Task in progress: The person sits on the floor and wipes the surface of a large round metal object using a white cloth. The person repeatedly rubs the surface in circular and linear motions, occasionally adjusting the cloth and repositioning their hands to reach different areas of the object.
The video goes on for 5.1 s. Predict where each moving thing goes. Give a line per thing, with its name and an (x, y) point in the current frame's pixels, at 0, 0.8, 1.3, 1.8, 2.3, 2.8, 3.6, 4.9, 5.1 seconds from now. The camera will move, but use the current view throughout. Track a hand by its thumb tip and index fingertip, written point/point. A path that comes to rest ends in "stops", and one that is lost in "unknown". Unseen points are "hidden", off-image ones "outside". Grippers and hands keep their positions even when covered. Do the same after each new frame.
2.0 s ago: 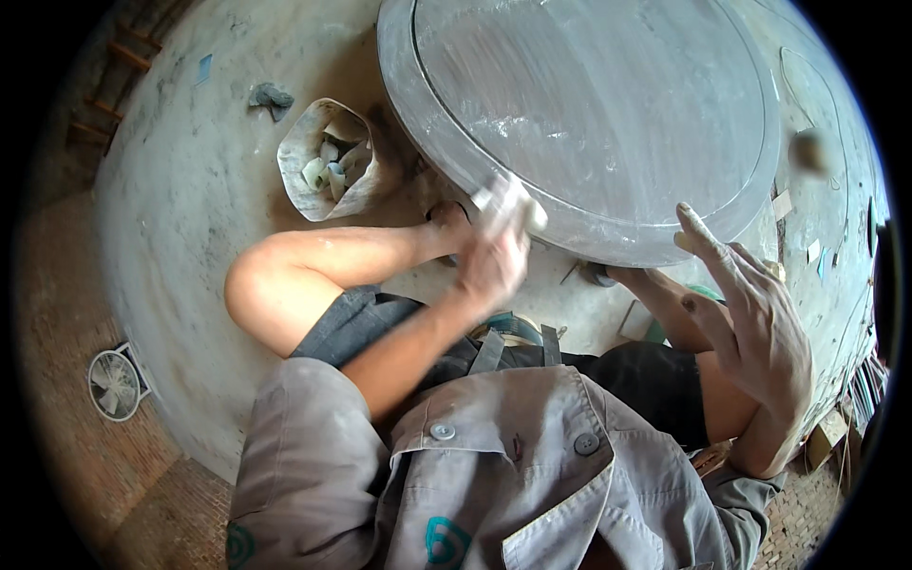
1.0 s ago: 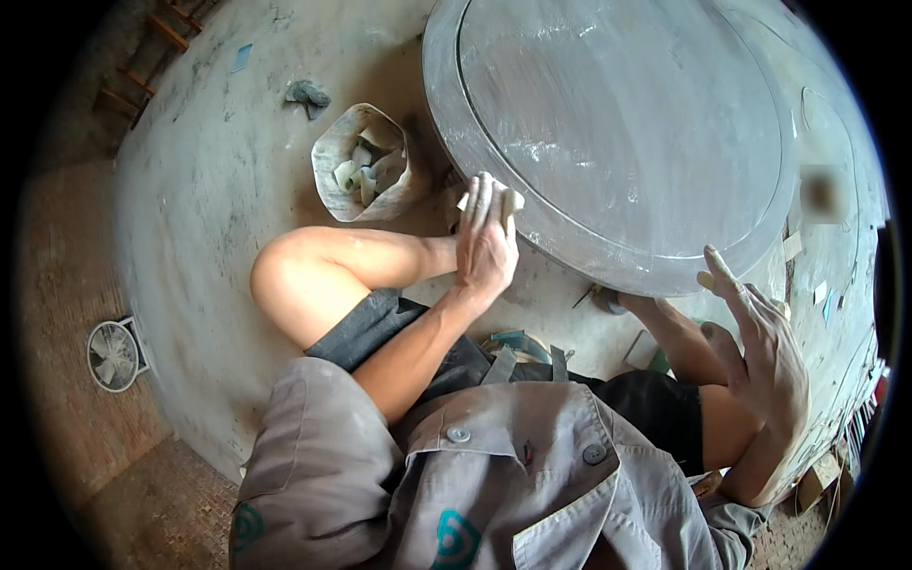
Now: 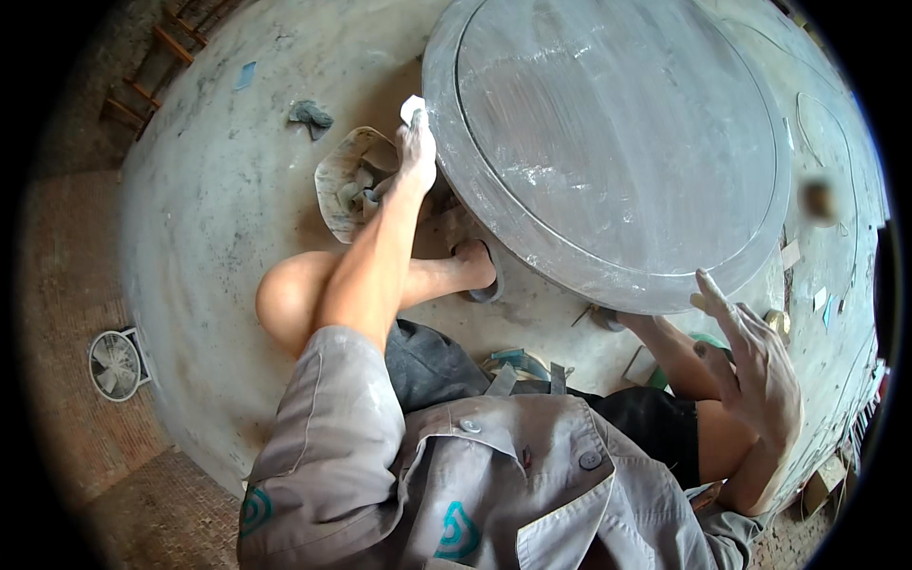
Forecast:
white folded sanding sheet: (413, 111) (443, 123) (452, 128) (444, 91) (467, 164) (449, 112) (415, 111) (542, 223) (560, 301)
large round gray tabletop: (613, 141) (613, 141) (613, 141) (613, 141) (613, 141) (613, 141) (614, 129) (630, 130) (630, 130)
left hand: (409, 114)/(417, 129) (459, 136)/(450, 115) (464, 134)/(459, 109) (464, 105)/(457, 85) (481, 165)/(481, 137) (469, 134)/(472, 113) (413, 99)/(425, 101) (542, 228)/(547, 238) (535, 311)/(548, 289)
right hand: (708, 352)/(708, 270) (714, 345)/(715, 267) (716, 343)/(716, 265) (714, 343)/(711, 266) (725, 340)/(727, 262) (711, 345)/(708, 267) (662, 293)/(647, 301) (616, 167)/(636, 137) (512, 203)/(522, 158)

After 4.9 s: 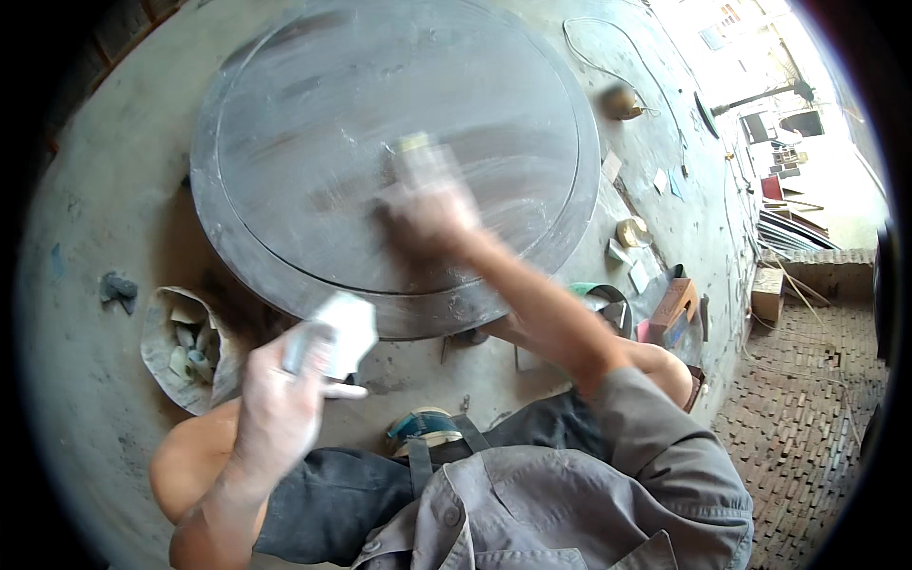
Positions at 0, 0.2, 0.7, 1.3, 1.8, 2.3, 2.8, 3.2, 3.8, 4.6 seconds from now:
white folded sanding sheet: (336, 333) (402, 392) (405, 404) (432, 390) (486, 362) (482, 326) (557, 185) (550, 182) (580, 148) (580, 174)
left hand: (337, 345)/(352, 339) (384, 417)/(384, 386) (370, 417)/(371, 407) (419, 402)/(416, 394) (454, 358)/(469, 363) (451, 314)/(443, 334) (322, 153)/(320, 123) (313, 153)/(316, 123) (307, 161)/(312, 127) (303, 160)/(308, 127)
right hand: (395, 204)/(403, 160) (312, 303)/(301, 251) (398, 342)/(371, 302) (438, 407)/(432, 398) (514, 372)/(443, 341) (522, 320)/(447, 281) (548, 196)/(554, 159) (548, 211)/(547, 181) (569, 153)/(585, 136) (571, 174)/(583, 155)

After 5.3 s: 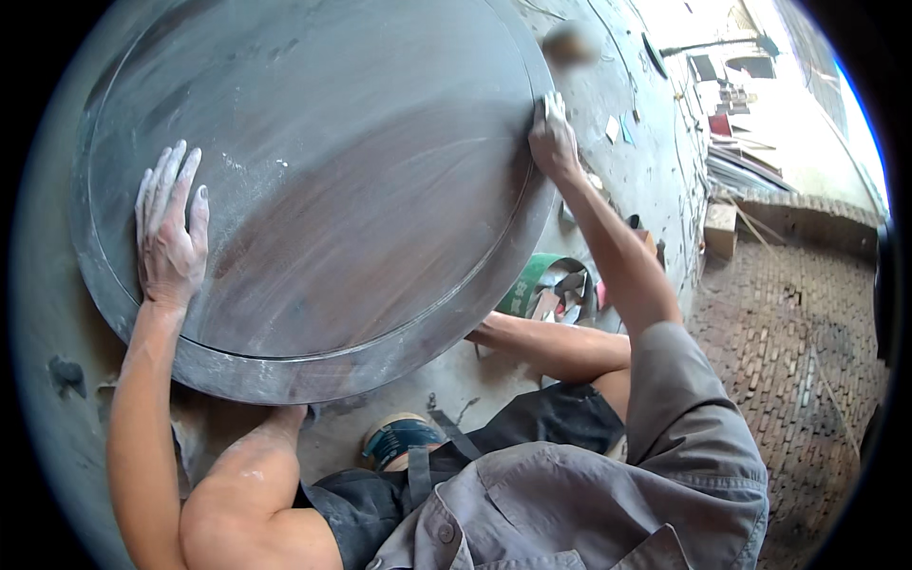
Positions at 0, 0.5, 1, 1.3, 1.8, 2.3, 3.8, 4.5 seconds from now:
white folded sanding sheet: (549, 111) (554, 156) (541, 235) (546, 197) (542, 199) (528, 180) (474, 160) (464, 152)
right hand: (535, 112)/(538, 102) (548, 175)/(554, 151) (528, 249)/(534, 218) (538, 219)/(540, 188) (535, 201)/(541, 170) (517, 206)/(529, 168) (472, 173)/(484, 132) (458, 174)/(463, 129)

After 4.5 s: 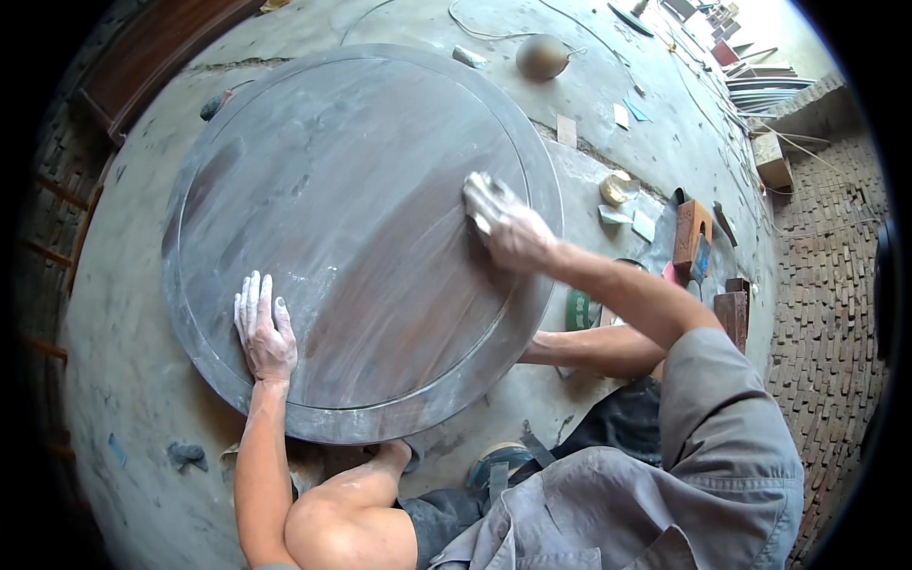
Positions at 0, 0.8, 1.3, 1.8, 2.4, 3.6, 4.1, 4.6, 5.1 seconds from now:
white folded sanding sheet: (480, 205) (491, 147) (386, 253) (356, 316) (451, 179) (499, 174) (446, 228) (476, 184) (459, 205)
right hand: (483, 225)/(472, 187) (462, 187)/(457, 152) (393, 279)/(375, 241) (370, 324)/(344, 288) (430, 232)/(415, 195) (480, 222)/(466, 181) (456, 247)/(444, 209) (458, 215)/(458, 181) (452, 224)/(451, 185)

